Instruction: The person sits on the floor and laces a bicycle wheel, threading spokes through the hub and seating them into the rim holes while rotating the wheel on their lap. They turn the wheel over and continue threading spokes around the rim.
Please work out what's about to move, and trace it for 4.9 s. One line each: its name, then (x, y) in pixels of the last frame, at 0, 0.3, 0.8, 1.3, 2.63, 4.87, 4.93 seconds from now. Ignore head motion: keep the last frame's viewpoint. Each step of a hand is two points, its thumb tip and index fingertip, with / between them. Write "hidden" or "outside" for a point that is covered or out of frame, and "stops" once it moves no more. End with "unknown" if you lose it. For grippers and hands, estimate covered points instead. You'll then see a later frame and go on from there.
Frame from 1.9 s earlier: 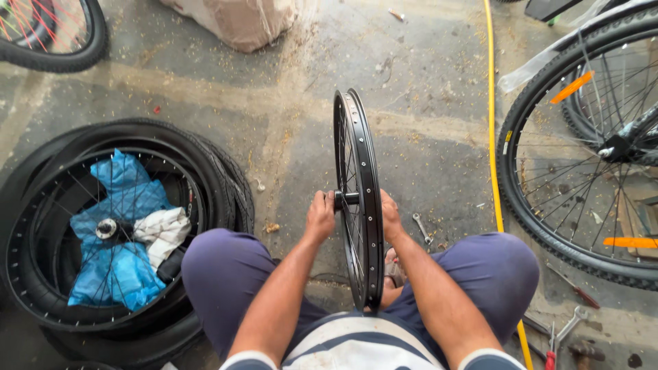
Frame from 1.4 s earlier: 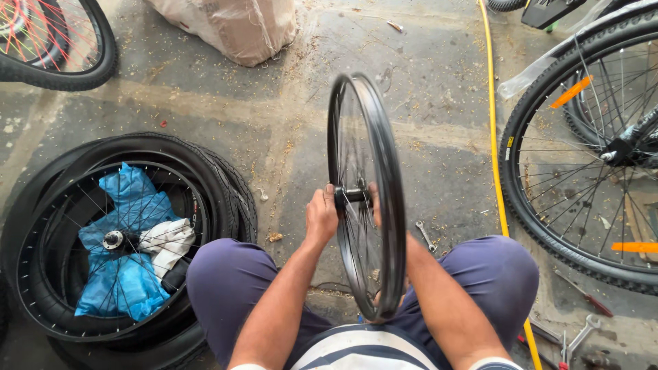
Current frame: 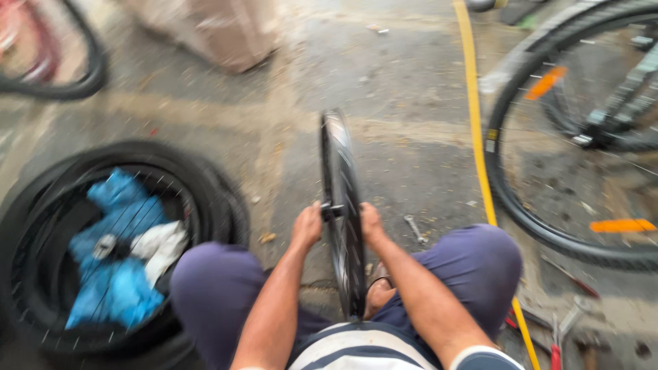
black spoked bicycle wheel: (341, 212) (340, 206) (378, 204) (422, 193) (390, 198) outside outside
small round metal spoke wrench: hidden hidden hidden (407, 219) (391, 224) (368, 231) (369, 230)
left hand: (321, 191)/(321, 210) (342, 206)/(324, 172) (438, 304)/(445, 252) (379, 288)/(350, 228) (366, 278)/(325, 219) outside outside
right hand: (350, 190)/(345, 199) (348, 191)/(355, 205) (417, 189)/(373, 190) (462, 196)/(395, 185) (433, 193)/(376, 190) (362, 206)/(360, 203) (362, 205)/(361, 203)

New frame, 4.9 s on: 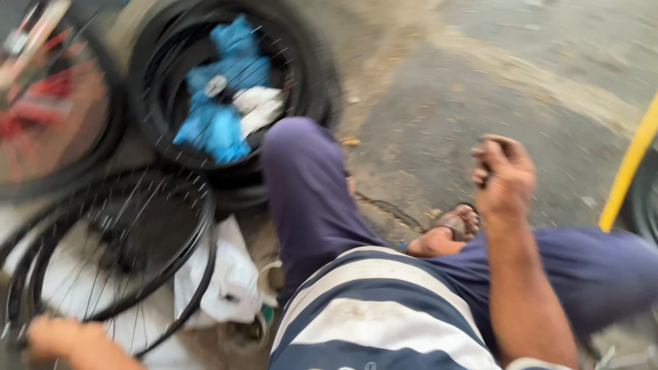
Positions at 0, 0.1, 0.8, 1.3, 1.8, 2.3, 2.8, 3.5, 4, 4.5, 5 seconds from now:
black spoked bicycle wheel: (121, 242) (116, 242) (140, 221) stops
black spoked bicycle wheel: (220, 88) (220, 88) (220, 88) (220, 88) (224, 61) (329, 11) (425, 115) (464, 152) (479, 150) (485, 160) (479, 165)
small round metal spoke wrench: (483, 175) (484, 174) hidden hidden hidden (550, 249) (557, 188) hidden hidden hidden (624, 156)
left hand: (40, 329)/outside (37, 327)/outside (220, 146)/(220, 159) (221, 149)/(211, 163) (192, 28)/(156, 36) (305, 51)/(285, 28) (400, 134)/(389, 116) (436, 195)/(435, 151) (433, 219)/(433, 161) (450, 192)/(452, 159) (429, 192)/(434, 170)
right hand: (491, 144)/(490, 140) (491, 144)/(490, 141) (590, 333)/(572, 318) outside/(560, 361) (525, 250)/(537, 239) (509, 240)/(524, 231) (528, 170)/(532, 175) (475, 139)/(471, 144) (518, 146)/(515, 149) (526, 147)/(522, 150) (604, 131)/(607, 127)

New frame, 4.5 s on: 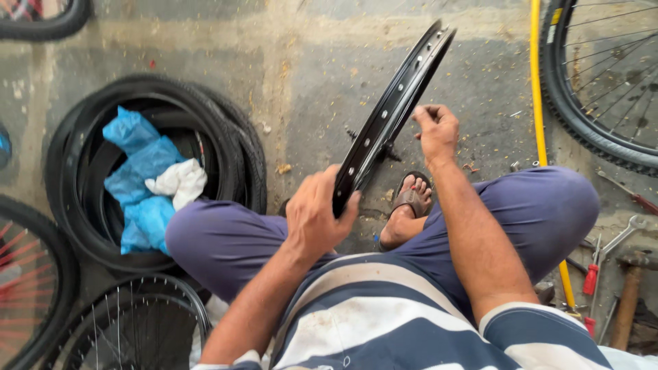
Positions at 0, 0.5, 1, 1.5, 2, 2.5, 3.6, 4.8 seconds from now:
black spoked bicycle wheel: (378, 142) (380, 145) (383, 141) (381, 143) (386, 147) (388, 137) (368, 152) (335, 156)
small round metal spoke wrench: hidden (482, 84) hidden hidden hidden (464, 129) hidden (291, 157)
left hand: (354, 194)/(337, 166) (343, 198)/(333, 179) (351, 198)/(340, 178) (355, 193)/(340, 171) (357, 216)/(335, 193) (356, 203)/(343, 184) (347, 185)/(329, 172) (284, 206)/(255, 179)
right hand: (417, 103)/(417, 107) (454, 70)/(454, 65) (433, 57)/(436, 59) (420, 123)/(394, 105) (448, 108)/(449, 103) (442, 113)/(443, 100) (412, 117)/(417, 114) (291, 165)/(295, 160)

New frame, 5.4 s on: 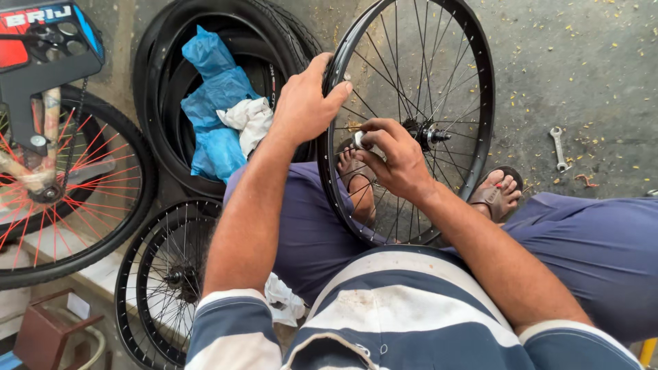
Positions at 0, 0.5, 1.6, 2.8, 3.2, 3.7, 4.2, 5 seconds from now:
small round metal spoke wrench: (362, 140) (360, 151) (340, 157) stops
left hand: (347, 86)/(331, 63) (331, 97)/(313, 72) (335, 95)/(317, 73) (340, 91)/(322, 68) stops
right hand: (356, 155)/(364, 141) (361, 167)/(360, 151) (345, 174)/(341, 157) (341, 172)/(339, 146) (338, 173)/(335, 146) (339, 174)/(341, 156) (337, 173)/(336, 151) (339, 172)/(344, 154)

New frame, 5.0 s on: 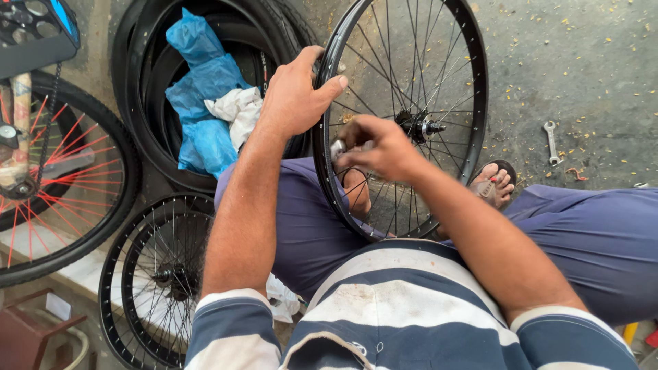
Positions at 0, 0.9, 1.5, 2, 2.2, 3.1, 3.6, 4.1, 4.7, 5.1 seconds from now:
black spoked bicycle wheel: (414, 126) (461, 132) (461, 140) (470, 135) (474, 129) (454, 117) (439, 117) stops
small round metal spoke wrench: (338, 149) (450, 158) (460, 146) (469, 135) (460, 134) (423, 129) hidden hidden hidden hidden
left hand: (345, 80)/(321, 52) (435, 199)/(388, 143) (445, 208)/(398, 151) (452, 159)/(438, 114) (440, 166)/(429, 130) (414, 158)/(403, 136) (419, 173)/(402, 149) (421, 177)/(404, 152) stops
right hand: (339, 165)/(343, 147) (437, 170)/(437, 141) (466, 175)/(468, 151) (472, 150)/(476, 138) (455, 138)/(459, 121) (433, 133)/(427, 121) (422, 157)/(414, 131) (443, 136)/(432, 126) (413, 157)/(413, 135) (418, 158)/(418, 130)

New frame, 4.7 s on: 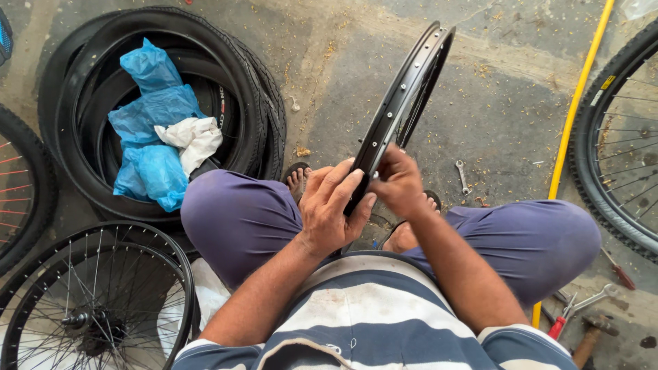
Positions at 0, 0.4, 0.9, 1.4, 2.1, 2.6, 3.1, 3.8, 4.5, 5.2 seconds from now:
left hand: (371, 193)/(359, 169) (373, 193)/(362, 168) (378, 196)/(343, 163) (384, 199)/(339, 157) (385, 197)/(340, 150) (380, 192)/(335, 147) (380, 191)/(333, 147) (382, 194)/(338, 147) stops
right hand: (362, 182)/(362, 162) (366, 182)/(366, 158) (374, 185)/(370, 160) (389, 190)/(379, 163) (378, 175)/(379, 157) (376, 181)/(373, 157) (381, 180)/(378, 161) (399, 163)/(386, 155) (377, 177)/(380, 159) (388, 180)/(388, 167)

